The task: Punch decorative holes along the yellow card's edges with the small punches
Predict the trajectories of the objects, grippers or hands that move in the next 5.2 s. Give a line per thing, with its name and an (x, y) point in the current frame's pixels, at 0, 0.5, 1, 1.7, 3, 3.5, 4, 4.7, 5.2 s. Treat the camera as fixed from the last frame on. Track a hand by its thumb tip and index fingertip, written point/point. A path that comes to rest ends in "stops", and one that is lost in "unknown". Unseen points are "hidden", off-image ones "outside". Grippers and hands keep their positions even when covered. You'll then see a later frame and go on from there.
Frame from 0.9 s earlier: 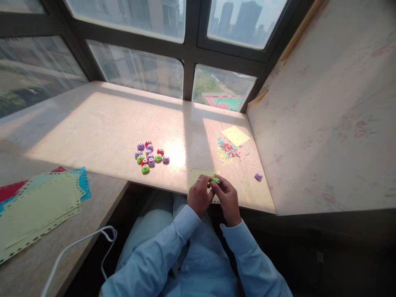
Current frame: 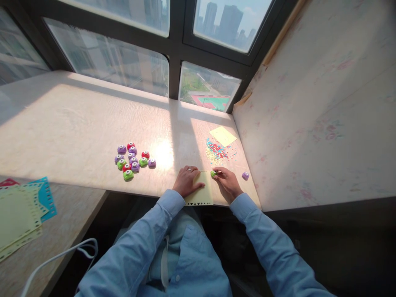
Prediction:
green craft punch: (213, 174) (213, 172) (212, 172) (209, 171) (209, 172) (209, 172) (209, 172) (217, 169) (241, 178)
right hand: (214, 176)/(213, 170) (213, 174)/(213, 169) (212, 174)/(211, 169) (209, 174)/(208, 168) (206, 166)/(215, 170) unknown

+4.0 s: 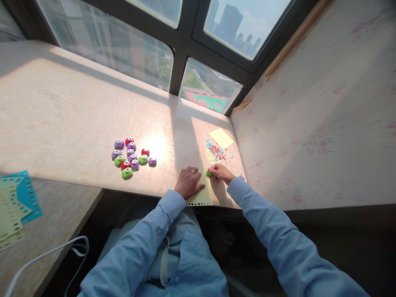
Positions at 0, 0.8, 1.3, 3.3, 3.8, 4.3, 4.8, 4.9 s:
green craft punch: (209, 173) (216, 171) (237, 181) (243, 181) stops
left hand: (204, 185)/(201, 178) (204, 185)/(200, 178) (203, 185)/(200, 178) (198, 179)/(199, 177) (197, 178)/(199, 177) (198, 179)/(198, 180) (184, 175)/(187, 169) (168, 167)/(171, 160)
right hand: (204, 169)/(212, 172) (215, 173)/(213, 167) (235, 183)/(237, 177) unknown

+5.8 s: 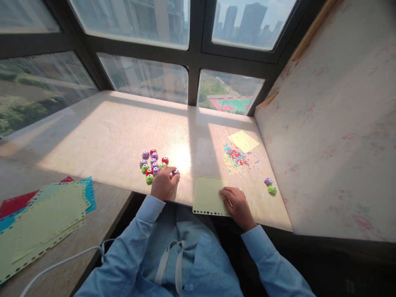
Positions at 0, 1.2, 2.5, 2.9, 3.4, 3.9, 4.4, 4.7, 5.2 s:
purple craft punch: (176, 173) (192, 182) stops
left hand: (177, 174)/(177, 170) (196, 188)/(195, 179) (191, 184)/(194, 179) (190, 184)/(194, 178) (191, 185)/(194, 179) (193, 185)/(194, 181) (195, 185)/(195, 179) (195, 186)/(196, 184) (195, 185)/(194, 183)
right hand: (224, 196)/(219, 192) (236, 221)/(238, 218) (228, 192)/(229, 195) (227, 192)/(228, 195) (227, 193)/(228, 196) (224, 192)/(225, 195) (215, 193)/(213, 184) (210, 194)/(207, 186) (210, 195)/(208, 185)

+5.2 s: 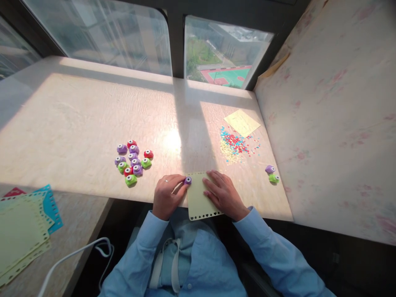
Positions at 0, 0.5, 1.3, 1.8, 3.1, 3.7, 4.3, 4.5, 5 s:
purple craft punch: (187, 181) (187, 182) (188, 182) (187, 181) (188, 181) (188, 180) (183, 181) (176, 179) (184, 181)
left hand: (188, 183)/(187, 180) (186, 183)/(186, 180) (187, 184)/(187, 181) (186, 185)/(185, 179) (195, 175)/(175, 184) (191, 175)/(185, 177) (191, 172)/(180, 176) (180, 170)/(177, 175) (190, 184)/(183, 177)
right hand: (206, 192)/(203, 181) (206, 193)/(203, 182) (206, 193)/(203, 181) (208, 192)/(204, 179) (214, 188)/(208, 183) (212, 189)/(208, 187) (213, 188)/(208, 186) (213, 187)/(209, 185) (219, 188)/(213, 186)

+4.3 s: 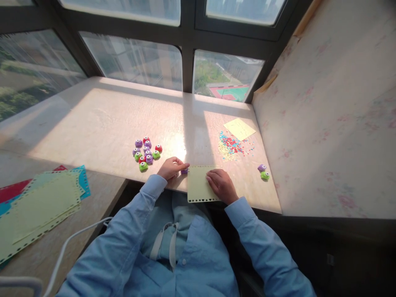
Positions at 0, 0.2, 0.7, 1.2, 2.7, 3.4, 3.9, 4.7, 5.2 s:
purple craft punch: (184, 170) (179, 168) (185, 168) (212, 176) (224, 166) (224, 166) (222, 166) (220, 169) (220, 166)
left hand: (191, 163)/(182, 166) (182, 161)/(180, 166) (189, 170)/(184, 165) (214, 179)/(209, 176) (216, 183)/(213, 167) (216, 182)/(213, 168) (216, 182)/(212, 168) (216, 182)/(212, 171) (214, 182)/(212, 172)
right hand: (209, 177)/(205, 176) (209, 177)/(206, 175) (213, 175)/(208, 174) (218, 183)/(214, 175) (225, 169)/(221, 164) (226, 169)/(220, 163) (225, 169)/(218, 164) (222, 171)/(221, 167) (221, 167)/(220, 165)

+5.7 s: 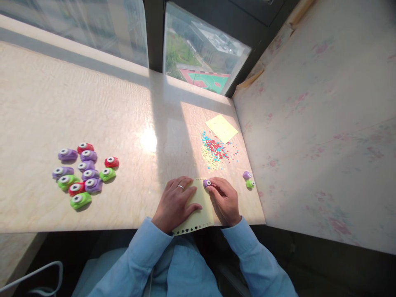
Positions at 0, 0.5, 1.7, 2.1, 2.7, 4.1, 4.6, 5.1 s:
purple craft punch: (207, 183) (207, 183) (207, 184) (207, 182) (219, 180) (253, 191) (255, 194) (255, 194)
left hand: (201, 206)/(196, 191) (201, 206)/(197, 192) (201, 205)/(197, 193) (201, 205)/(197, 194) (200, 204)/(196, 193) (199, 201)/(198, 179) (202, 205)/(199, 188) (142, 199)/(142, 188)
right hand: (210, 186)/(207, 183) (210, 186)/(207, 182) (201, 179)/(213, 182) (199, 177)/(211, 181) (217, 182)/(216, 175) (251, 193)/(256, 188) (256, 200)/(261, 193) (252, 200)/(259, 193)

